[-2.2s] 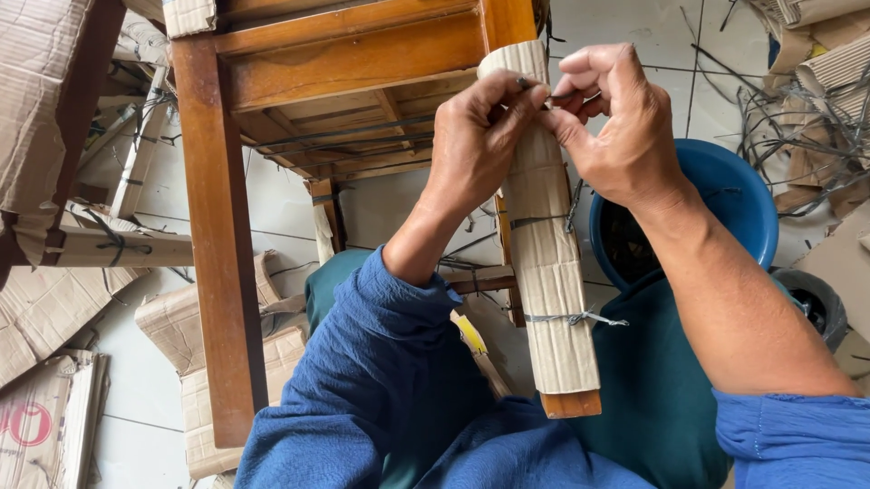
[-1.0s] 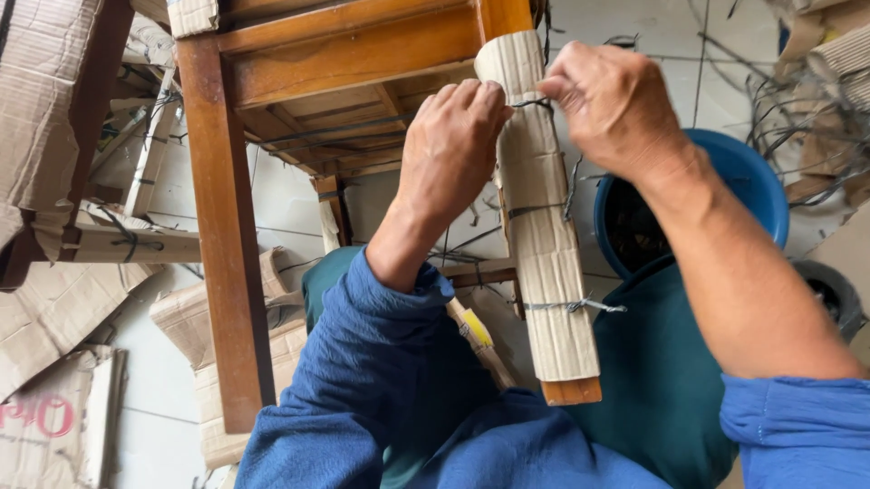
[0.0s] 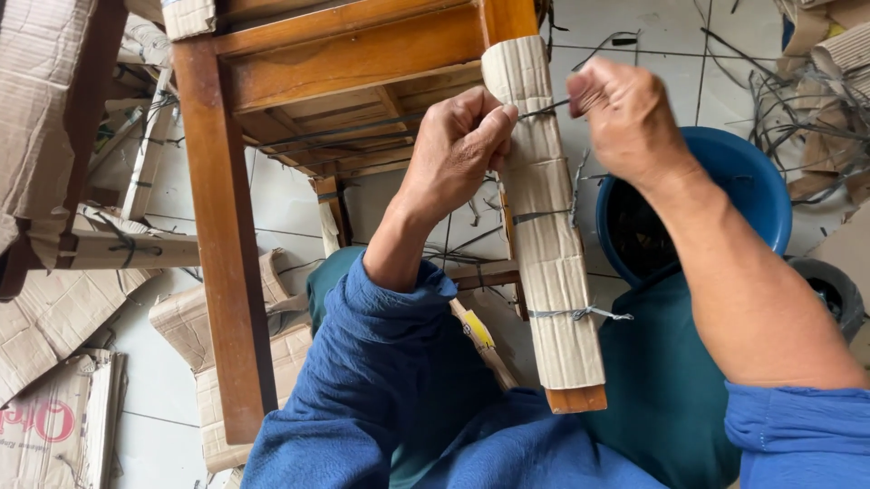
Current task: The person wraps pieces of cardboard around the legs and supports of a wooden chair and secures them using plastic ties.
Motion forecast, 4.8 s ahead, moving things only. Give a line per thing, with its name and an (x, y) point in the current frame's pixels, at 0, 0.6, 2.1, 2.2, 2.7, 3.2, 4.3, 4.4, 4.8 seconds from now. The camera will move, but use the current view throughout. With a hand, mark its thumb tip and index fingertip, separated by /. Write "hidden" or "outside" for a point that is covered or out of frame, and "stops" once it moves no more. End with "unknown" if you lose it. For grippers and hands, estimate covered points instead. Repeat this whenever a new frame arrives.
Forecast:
dark plastic tie: (538, 111) (548, 114) (545, 98) (544, 97) (537, 106) (536, 111) (524, 116) (521, 117) (529, 117)
left hand: (513, 107)/(505, 138) (584, 68)/(573, 101) (548, 91)/(549, 83) (552, 94)/(548, 73) (538, 116)/(558, 52) (546, 102)/(547, 103) (540, 127)/(522, 126) (525, 123)/(515, 132) (549, 111)/(548, 106)
right hand: (580, 82)/(570, 106) (587, 101)/(589, 130) (563, 97)/(570, 97) (560, 104)/(573, 96) (564, 94)/(572, 90) (559, 95)/(560, 111) (563, 95)/(571, 117) (560, 97)/(567, 118) (569, 101)/(573, 119)

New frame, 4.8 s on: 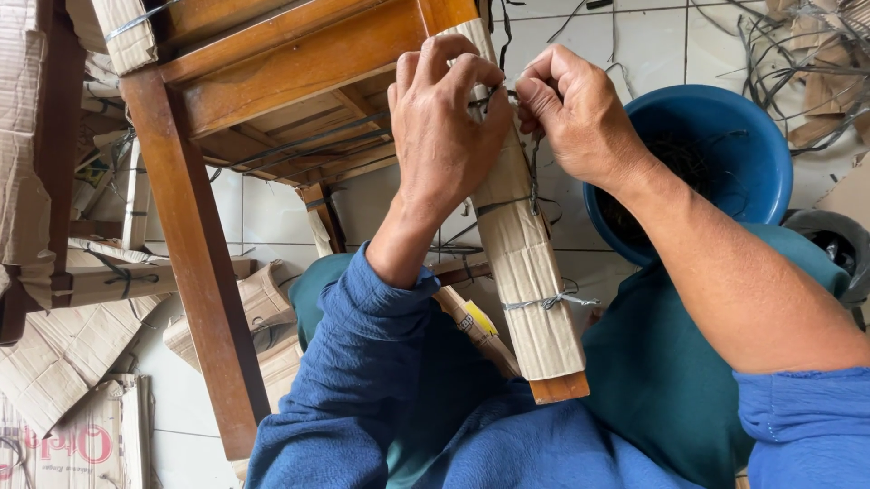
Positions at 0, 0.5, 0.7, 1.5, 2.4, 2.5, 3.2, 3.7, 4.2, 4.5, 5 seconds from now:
dark plastic tie: (503, 95) (511, 96) (514, 95) (522, 88) (526, 73) stops
folded cardboard strip with yellow label: (476, 329) (476, 329) (476, 329) (476, 329) (476, 329) (476, 329) (476, 329) (476, 329) (476, 329) (464, 329) (481, 383)
left hand: (496, 95)/(493, 89) (499, 99)/(493, 91) (501, 102)/(497, 84) (492, 96)/(491, 97) (418, 154)/(422, 130) (413, 195)/(421, 164) (491, 354)/(473, 330) (376, 439)/(383, 440) (231, 426)/(237, 416) (176, 392)/(180, 377) (215, 330)/(192, 316)
right hand: (517, 81)/(525, 99) (526, 73)/(541, 84) (534, 64)/(548, 77) (541, 54)/(551, 70) (568, 199)/(570, 189) (568, 222)/(576, 218) (653, 230)/(659, 229) (625, 256)/(641, 236) (507, 347)/(519, 323) (510, 345)/(512, 343) (520, 350)/(527, 348)

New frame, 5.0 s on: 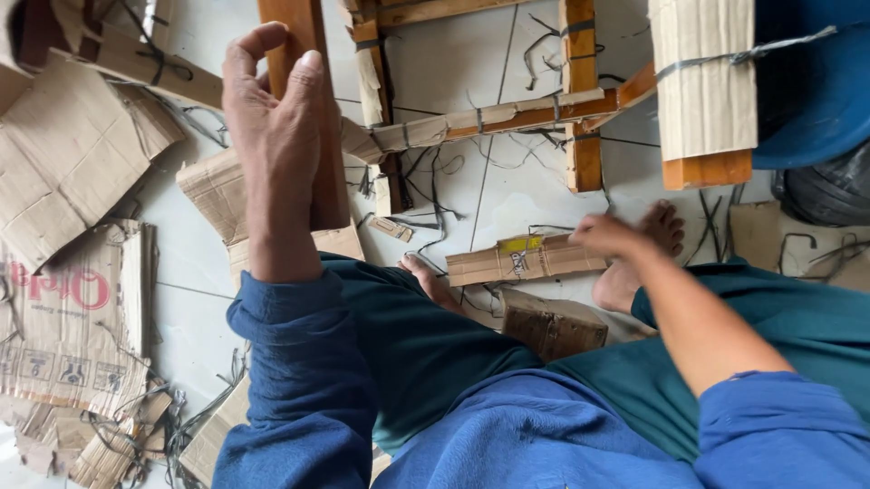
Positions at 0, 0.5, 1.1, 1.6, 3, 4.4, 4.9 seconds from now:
folded cardboard strip with yellow label: (527, 259) (517, 253) (517, 253) (517, 253) (517, 253) (541, 95) (261, 103)
small cardboard-topped stool: (551, 326) (555, 324) (516, 328) (511, 336) (476, 335) stops
left hand: (311, 60)/(285, 36) (292, 33)/(250, 4) outside outside outside (395, 68)/(399, 28) (207, 23)/(232, 18)
right hand: (569, 237)/(573, 240) (512, 297)/(525, 298) (474, 307)/(493, 299) (508, 298)/(532, 289) (566, 241)/(551, 191) (503, 173)/(493, 153) (618, 137)/(612, 140)

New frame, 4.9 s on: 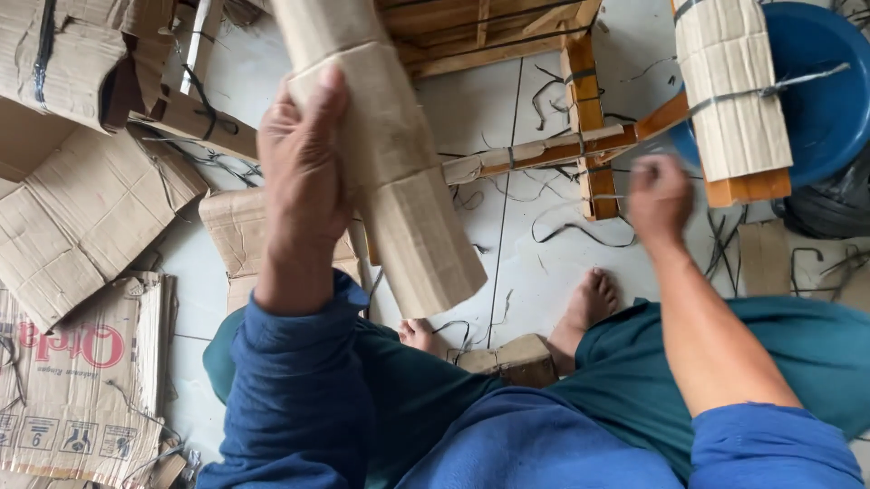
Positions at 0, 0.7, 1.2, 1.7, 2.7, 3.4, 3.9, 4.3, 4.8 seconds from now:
folded cardboard strip with yellow label: (378, 143) (379, 156) (381, 159) (384, 152) (396, 148) (387, 137) (386, 131) (386, 131) (391, 156)
blue plastic bucket: (782, 95) (760, 107) (735, 168) (665, 261) (515, 192) stops
left hand: (335, 77)/(337, 73) (344, 90)/(316, 83) (343, 83)/(310, 74) (346, 77)/(325, 69) (357, 78)/(320, 65) (407, 103)/(329, 48) (411, 131)/(349, 45) (414, 131)/(332, 50) unknown
right hand: (643, 162)/(638, 164) (737, 206)/(739, 196) (735, 246)/(754, 239) (735, 289)/(735, 265) (522, 239)/(506, 214) (396, 222)/(407, 130) (403, 237)/(420, 158) (409, 243)/(420, 157) (493, 217)/(482, 223)

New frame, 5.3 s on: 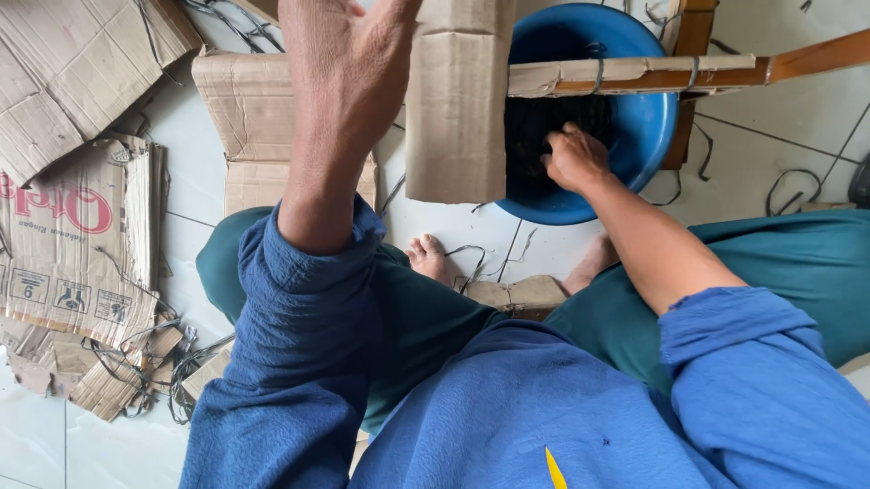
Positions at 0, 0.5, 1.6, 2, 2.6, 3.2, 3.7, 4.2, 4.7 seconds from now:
folded cardboard strip with yellow label: (458, 75) (450, 63) (451, 21) stops
dark plastic tie: hidden (534, 158) (515, 158) (502, 184) (494, 120) (517, 81) (509, 53) (476, 42) (486, 46)
left hand: outside/(342, 16) outside (458, 175)/(470, 174) (467, 161)/(474, 160) (373, 97)/(390, 95) (425, 57)/(431, 33) (508, 84)/(516, 77) (477, 56)/(486, 63) (475, 48)/(473, 70)
right hand: (543, 160)/(551, 149) (558, 149)/(557, 158) (548, 146)/(531, 133) (513, 157)/(495, 152) (541, 118)/(533, 142) (630, 60)/(616, 76) (523, 49)/(515, 63) (509, 58)/(500, 34) outside

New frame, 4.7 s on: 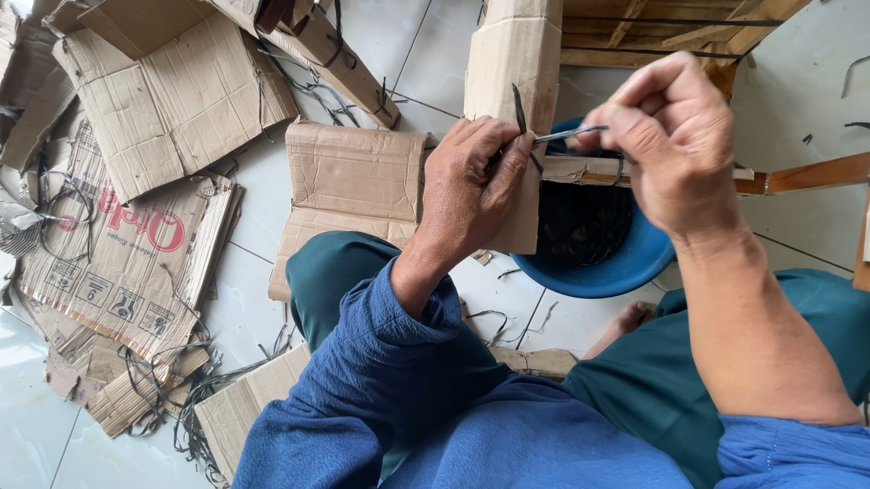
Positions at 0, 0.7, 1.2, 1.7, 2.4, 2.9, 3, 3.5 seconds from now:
dark plastic tie: (533, 139) (524, 130) (524, 120) (516, 110) (517, 111) (517, 111) (516, 108) (525, 108)
left hand: (525, 139)/(522, 153) (521, 134)/(529, 142) (521, 107)/(516, 124) (520, 247)/(507, 108) (506, 120)/(505, 110) (520, 138)/(505, 99) (515, 134)/(502, 91) (517, 121)/(512, 111)
right hand: (608, 112)/(621, 100) (519, 151)/(535, 102) (532, 129)/(537, 98) (524, 106)/(521, 97) (531, 101)/(526, 93) (537, 98)/(534, 89) stops

